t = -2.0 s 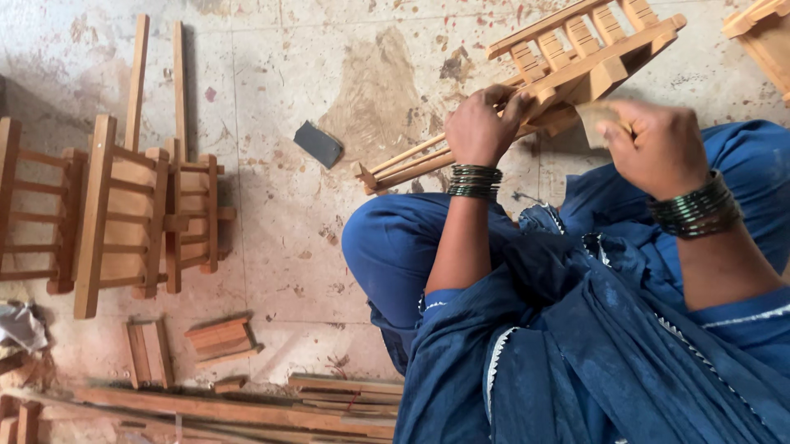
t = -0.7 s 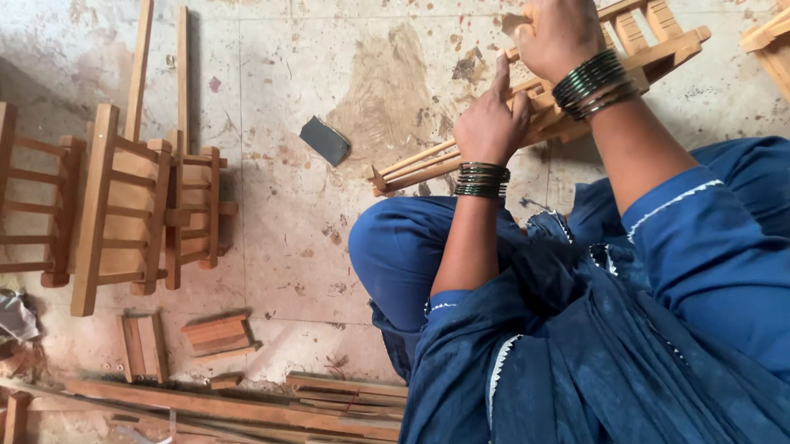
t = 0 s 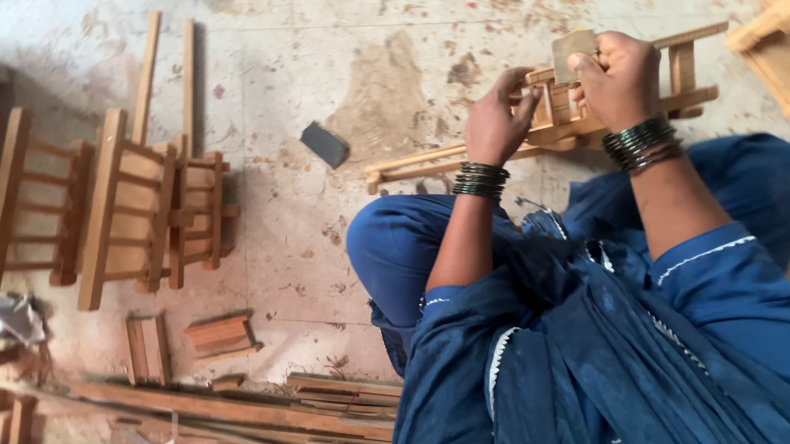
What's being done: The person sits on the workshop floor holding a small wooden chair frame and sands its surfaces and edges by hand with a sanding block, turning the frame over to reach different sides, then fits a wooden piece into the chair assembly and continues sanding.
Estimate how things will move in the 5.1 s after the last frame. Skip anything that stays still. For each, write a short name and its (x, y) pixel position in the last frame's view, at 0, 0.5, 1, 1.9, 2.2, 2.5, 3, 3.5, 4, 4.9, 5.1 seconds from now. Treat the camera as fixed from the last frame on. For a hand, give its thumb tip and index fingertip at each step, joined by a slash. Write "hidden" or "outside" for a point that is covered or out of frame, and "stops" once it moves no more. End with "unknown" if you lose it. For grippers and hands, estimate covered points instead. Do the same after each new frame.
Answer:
small wooden chair-like frame with long rods: (558, 117) (566, 156) (550, 131) (565, 140) (569, 139) (571, 138) (571, 136) (560, 131) (556, 136) (547, 130) (545, 126)
small tan sanding block: (574, 55) (613, 153) (582, 117) (597, 178) (599, 178) (597, 189) (598, 175) (587, 143) (592, 154) (567, 154) (565, 163)
left hand: (537, 94)/(524, 71) (559, 173)/(561, 153) (552, 151)/(549, 137) (571, 190)/(556, 101) (571, 191)/(560, 102) (569, 191)/(560, 103) (567, 187)/(556, 107) (567, 189)/(552, 116) (578, 188)/(563, 189) stops
right hand: (575, 59)/(575, 63) (612, 157)/(615, 127) (584, 119)/(587, 87) (598, 177)/(610, 167) (595, 176)/(604, 165) (591, 182)/(597, 176) (590, 173)/(593, 168) (596, 146)/(596, 141) (599, 157)/(594, 133) (571, 159)/(553, 145) (571, 159)/(553, 148)

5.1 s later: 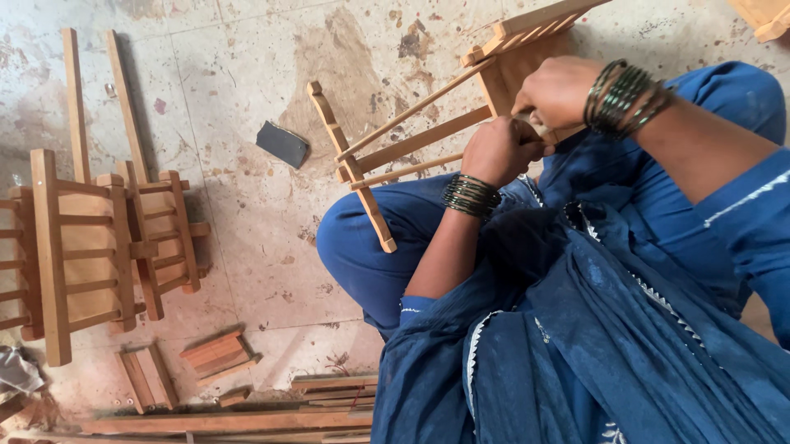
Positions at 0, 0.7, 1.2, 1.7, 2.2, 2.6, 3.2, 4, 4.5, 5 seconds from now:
small wooden chair-like frame with long rods: (506, 86) (507, 87) (519, 93) (525, 75) (528, 73) (524, 71) (527, 68) (510, 66) (514, 57) (512, 68)
small tan sanding block: (533, 122) (538, 121) (604, 86) (585, 90) (555, 126) (570, 96) (553, 99) (597, 64) (617, 47) (623, 65)
left hand: (550, 148)/(536, 148) (550, 150)/(539, 146) (557, 148)/(558, 126) (510, 92)/(527, 79) (510, 118)/(530, 72) (528, 100)/(533, 76) (522, 100)/(528, 79) (506, 87)/(499, 95) (505, 91)/(502, 68) (522, 113)/(513, 94)
right hand: (539, 117)/(519, 107) (541, 120)/(522, 108) (610, 86)/(608, 61) (588, 91)/(597, 74) (573, 128)/(562, 128) (567, 96)/(590, 94) (558, 101)/(571, 97) outside (622, 44)/(646, 11) (628, 58)/(633, 42)

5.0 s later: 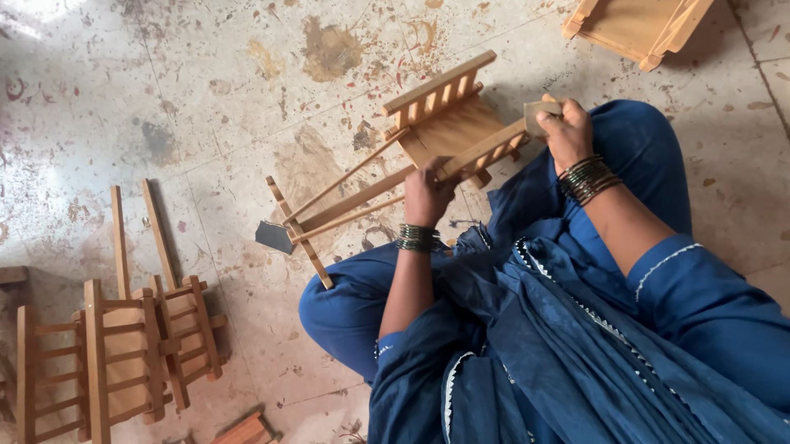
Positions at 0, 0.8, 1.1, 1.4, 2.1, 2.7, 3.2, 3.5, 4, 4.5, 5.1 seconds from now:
small wooden chair-like frame with long rods: (444, 142) (436, 127) (433, 121) (435, 123) (436, 127) (435, 152) (431, 154) (439, 151) (439, 159) (441, 147) (449, 145)
small tan sanding block: (539, 117) (463, 149) (493, 116) (525, 81) (489, 126) (479, 95) (471, 72) (467, 59) (482, 81) (495, 101) (491, 100)
left hand: (462, 174)/(451, 160) (453, 165)/(445, 153) (452, 169)/(443, 160) (457, 169)/(445, 159) (460, 179)/(448, 172) (413, 161)/(379, 131) (415, 165)/(379, 132) (411, 168)/(381, 133) (408, 161)/(367, 141) (456, 152)/(389, 135) (473, 164)/(407, 139)
right hand: (540, 111)/(541, 98) (476, 165)/(452, 146) (484, 157)/(466, 133) (519, 126)/(506, 83) (484, 152)/(465, 140) (443, 89)/(442, 73) (441, 130)/(417, 100) (470, 88)/(452, 55) (436, 107)/(428, 102) (488, 139)/(488, 87) (484, 146)/(482, 96)

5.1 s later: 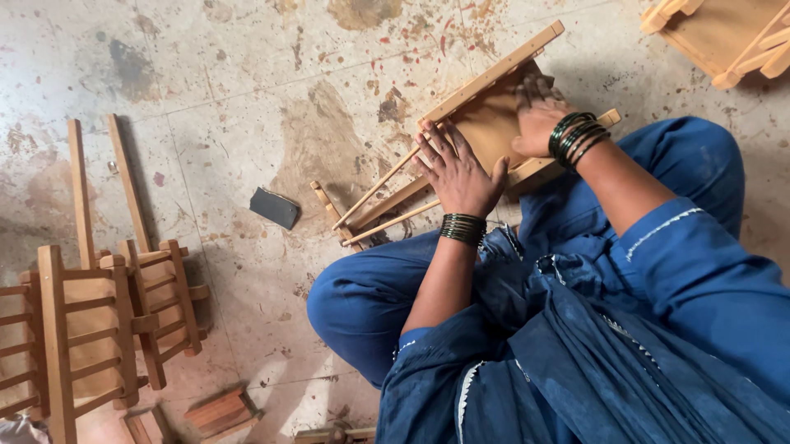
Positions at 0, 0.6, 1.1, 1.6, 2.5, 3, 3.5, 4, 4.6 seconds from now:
small wooden chair-like frame with long rods: (488, 133) (488, 128) (484, 131) (485, 137) (486, 136) (477, 130) (481, 131) (499, 131) (532, 153)
small tan sanding block: (533, 86) hidden hidden (531, 112) (533, 85) (517, 102) (592, 52) (653, 80) (766, 62)
left hand: (508, 158)/(442, 119) (456, 160)/(421, 116) (452, 162)/(417, 117) (473, 153)/(426, 112) (460, 156)/(428, 113) (529, 169)/(512, 123) (508, 172)/(508, 163) (486, 159)/(496, 136) (368, 210)/(389, 172)
right hand: (515, 137)/(523, 79) (487, 158)/(453, 126) (462, 158)/(454, 124) (527, 141)/(538, 114) (523, 130)/(529, 106) (531, 114)/(529, 101) (611, 47)/(601, 29) (659, 76)/(664, 57) (765, 79)/(769, 54)

